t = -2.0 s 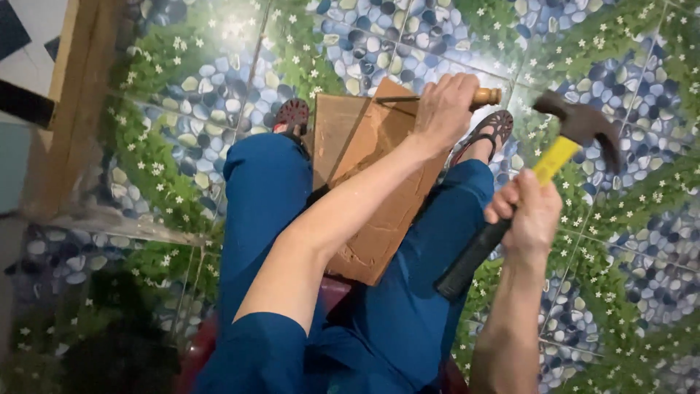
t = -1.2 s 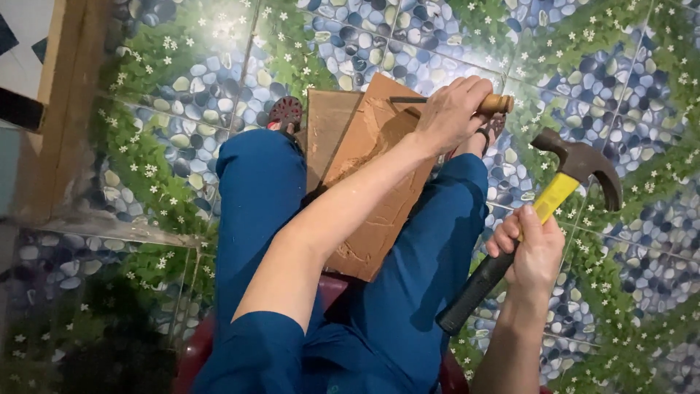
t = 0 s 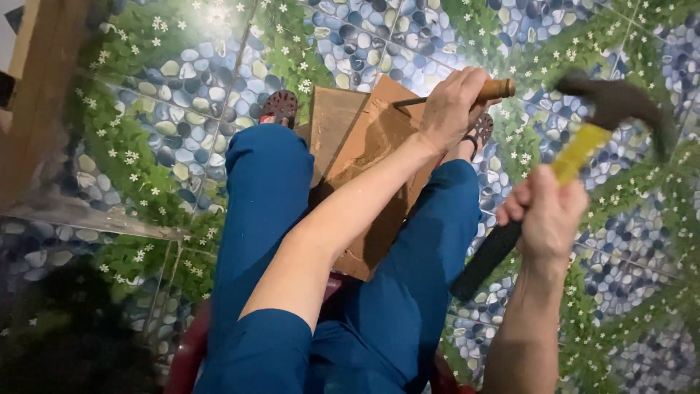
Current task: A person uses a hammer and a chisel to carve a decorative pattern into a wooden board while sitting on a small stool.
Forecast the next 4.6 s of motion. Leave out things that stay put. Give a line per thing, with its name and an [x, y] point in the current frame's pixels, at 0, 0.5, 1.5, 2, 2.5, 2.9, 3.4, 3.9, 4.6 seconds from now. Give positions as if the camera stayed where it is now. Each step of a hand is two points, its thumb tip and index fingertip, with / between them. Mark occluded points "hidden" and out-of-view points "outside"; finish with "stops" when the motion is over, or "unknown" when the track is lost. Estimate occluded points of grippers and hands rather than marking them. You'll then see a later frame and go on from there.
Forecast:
claw hammer with yellow and black handle: [567, 166] [581, 161] [547, 146] [567, 100] [496, 114] [563, 152] [459, 212] [397, 220] [465, 282]
chisel with wooden handle: [455, 95] [451, 97] [434, 69] [434, 67] [427, 71] [435, 81] [352, 116] [347, 115] [359, 129]
left hand: [489, 92]/[482, 87] [471, 100]/[478, 89] [477, 60]/[456, 53] [467, 55]/[457, 51] [466, 58]/[460, 54] [476, 79]/[472, 69] [372, 116]/[364, 92] [371, 111]/[372, 88] [377, 134]/[400, 119]
right hand: [536, 166]/[536, 182] [562, 154]/[554, 171] [520, 150]/[522, 167] [538, 102]/[533, 119] [477, 122]/[475, 128] [538, 146]/[532, 165] [440, 210]/[444, 210] [385, 224]/[395, 220] [449, 273]/[450, 267]

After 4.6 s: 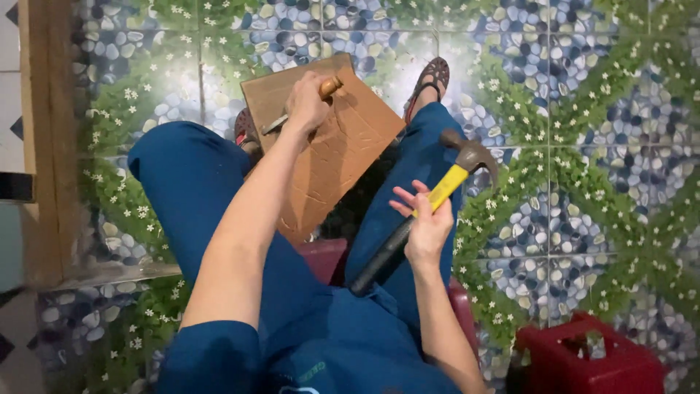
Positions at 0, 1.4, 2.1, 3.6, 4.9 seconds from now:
claw hammer with yellow and black handle: [440, 197] [466, 193] [469, 192] [445, 184] [433, 175]
chisel with wooden handle: [304, 105] [400, 124] [398, 117] [390, 108] [380, 98]
carved reddish-brown wooden board: [330, 153] [315, 142] stops
left hand: [322, 104]/[336, 82] [430, 146]/[427, 131] [431, 129]/[424, 122] [419, 120]/[420, 115] [409, 107]/[405, 105]
right hand: [421, 194]/[422, 190] [457, 190]/[446, 196] [454, 194]/[444, 197] [434, 179]/[428, 188] [423, 173]/[418, 182]

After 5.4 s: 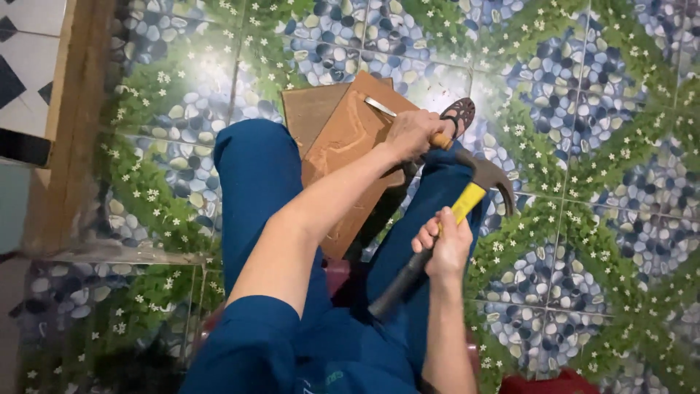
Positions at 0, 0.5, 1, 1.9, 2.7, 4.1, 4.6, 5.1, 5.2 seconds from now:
claw hammer with yellow and black handle: [458, 212] [452, 207] [456, 200] [470, 203] [453, 192] [444, 185] [437, 186] [430, 188] [429, 186]
chisel with wooden handle: [410, 123] [406, 121] [404, 109] [403, 113] [395, 112] [321, 90] [321, 90] [321, 95] [322, 96]
left hand: [436, 136]/[434, 135] [436, 141]/[431, 133] [436, 117]/[432, 116] [424, 123]/[433, 124] [423, 129]/[419, 123] [357, 81]/[354, 76] [350, 87]/[346, 74] [343, 91]/[342, 78] [345, 93]/[334, 85]
right hand: [446, 209]/[439, 215] [439, 205]/[434, 211] [445, 195]/[439, 201] [459, 198]/[452, 203] [441, 185]/[436, 190] [431, 181]/[429, 190] [427, 183]/[425, 189] [421, 179]/[419, 184] [420, 179]/[419, 184]

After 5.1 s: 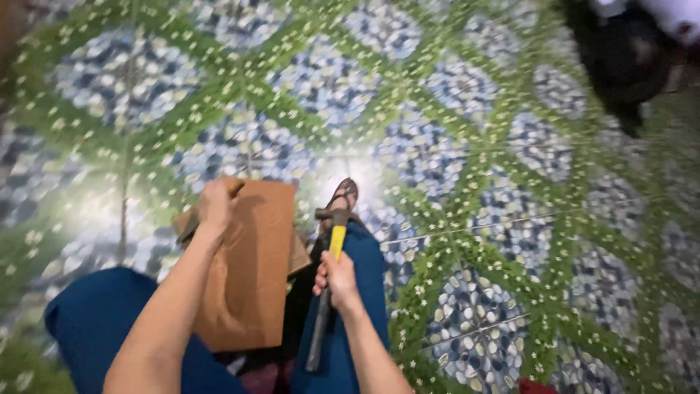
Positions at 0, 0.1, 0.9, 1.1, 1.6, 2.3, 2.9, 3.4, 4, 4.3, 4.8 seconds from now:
claw hammer with yellow and black handle: [334, 257] [332, 256] [331, 262] [321, 268] [299, 295] [395, 282] [435, 281] [423, 283] [432, 275] stops
chisel with wooden handle: [214, 208] [215, 209] [208, 201] [215, 204] [259, 200] [271, 219] [346, 232] [346, 231] [347, 228] stops
carved reddish-brown wooden board: [246, 263] [247, 262] [259, 250] [257, 254] [248, 257] [246, 277] stops
left hand: [235, 200]/[232, 189] [237, 200]/[225, 197] [225, 196]/[212, 191] [229, 193]/[224, 195] [278, 195]/[273, 193] [284, 212]/[294, 213] [377, 242]/[371, 230] [375, 238]/[373, 231] [375, 233]/[372, 229] [373, 228]/[371, 226] [378, 226]/[372, 225]
right hand: [324, 253]/[324, 257] [322, 253]/[323, 257] [317, 264]/[321, 262] [309, 273]/[312, 262] [286, 302]/[288, 286] [381, 280]/[384, 281] [430, 283]/[424, 285] [415, 287]/[412, 290] [424, 275]/[421, 278] [418, 270]/[416, 274] [418, 279]/[416, 284]

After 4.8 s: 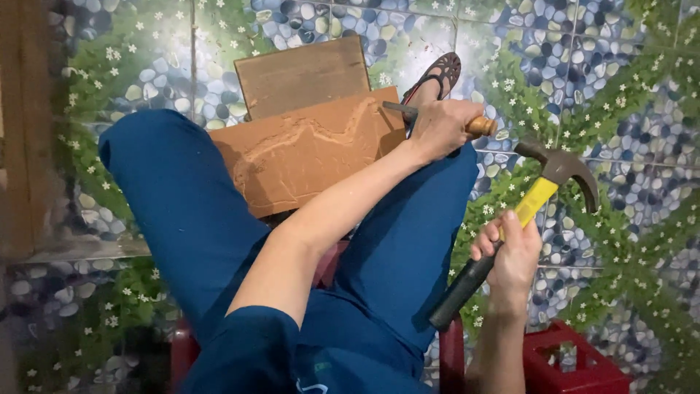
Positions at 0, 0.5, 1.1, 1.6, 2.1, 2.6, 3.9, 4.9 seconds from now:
claw hammer with yellow and black handle: [524, 212] [532, 213] [494, 203] [518, 198] [518, 199] [524, 181] [518, 205] [492, 227]
chisel with wooden handle: [440, 117] [434, 110] [432, 113] [434, 102] [431, 101] [432, 99] [429, 115] [420, 126]
left hand: [480, 129]/[472, 126] [476, 123]/[465, 119] [471, 122]/[461, 119] [480, 105]/[462, 111] [476, 95]/[458, 108] [475, 98]/[462, 105] [469, 131]/[461, 121] [449, 151]/[444, 143]
right hand: [510, 212]/[505, 217] [517, 213]/[511, 214] [485, 201]/[480, 207] [504, 198]/[498, 202] [503, 202]/[496, 206] [505, 182]/[497, 185] [504, 206]/[499, 210] [480, 228]/[473, 231]

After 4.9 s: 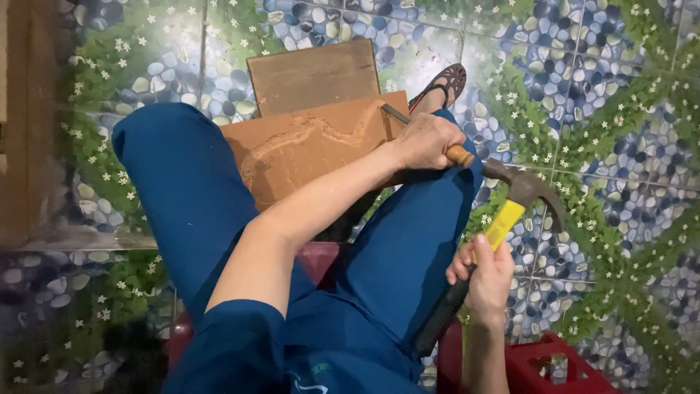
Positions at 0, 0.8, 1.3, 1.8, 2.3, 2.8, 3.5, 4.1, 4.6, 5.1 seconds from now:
claw hammer with yellow and black handle: [494, 235] [475, 243] [487, 243] [482, 245] [472, 254] [486, 249] [473, 246] [471, 243] [529, 249] [526, 249]
chisel with wooden handle: [428, 134] [430, 134] [431, 135] [428, 133] [427, 136] [429, 133] [374, 106] [348, 101] [440, 139] [443, 129]
left hand: [455, 159]/[450, 152] [453, 156]/[454, 148] [461, 159]/[453, 144] [456, 160]/[446, 146] [445, 155]/[444, 151] [458, 164]/[447, 145] [389, 99]/[397, 105] [381, 106]/[374, 92] [465, 160]/[478, 140] [462, 139]/[470, 134]
right hand: [483, 236]/[476, 239] [464, 242]/[458, 244] [474, 242]/[469, 243] [470, 243]/[464, 246] [459, 254]/[456, 259] [474, 247]/[468, 251] [459, 244]/[457, 254] [456, 242]/[456, 250] [520, 247]/[509, 249] [513, 247]/[503, 253]

